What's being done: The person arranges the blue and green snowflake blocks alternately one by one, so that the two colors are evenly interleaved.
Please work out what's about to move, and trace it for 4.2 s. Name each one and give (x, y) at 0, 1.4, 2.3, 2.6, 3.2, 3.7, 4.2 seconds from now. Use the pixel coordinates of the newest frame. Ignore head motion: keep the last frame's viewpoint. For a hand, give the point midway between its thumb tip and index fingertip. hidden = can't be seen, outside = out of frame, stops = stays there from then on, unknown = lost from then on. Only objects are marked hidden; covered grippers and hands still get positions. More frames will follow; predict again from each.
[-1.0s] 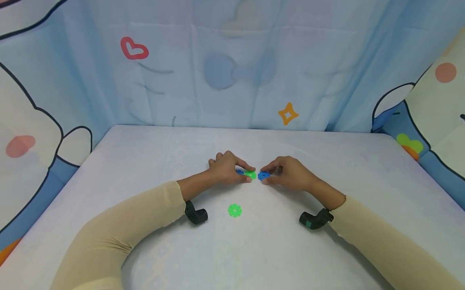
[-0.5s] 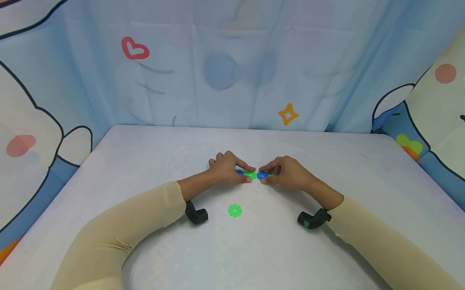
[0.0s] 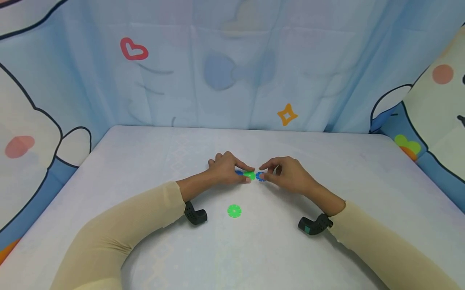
right hand: (273, 174) (246, 209) (244, 210) (245, 211) (246, 211) (247, 213) (247, 215)

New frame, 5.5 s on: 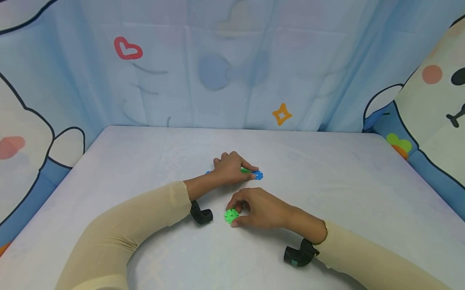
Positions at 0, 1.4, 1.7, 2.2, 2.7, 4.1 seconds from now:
green snowflake block: (232, 216) (231, 220) (231, 221) (243, 200) (264, 174) (268, 174)
right hand: (243, 217) (243, 220) (243, 222) (255, 201) (276, 176) (280, 173)

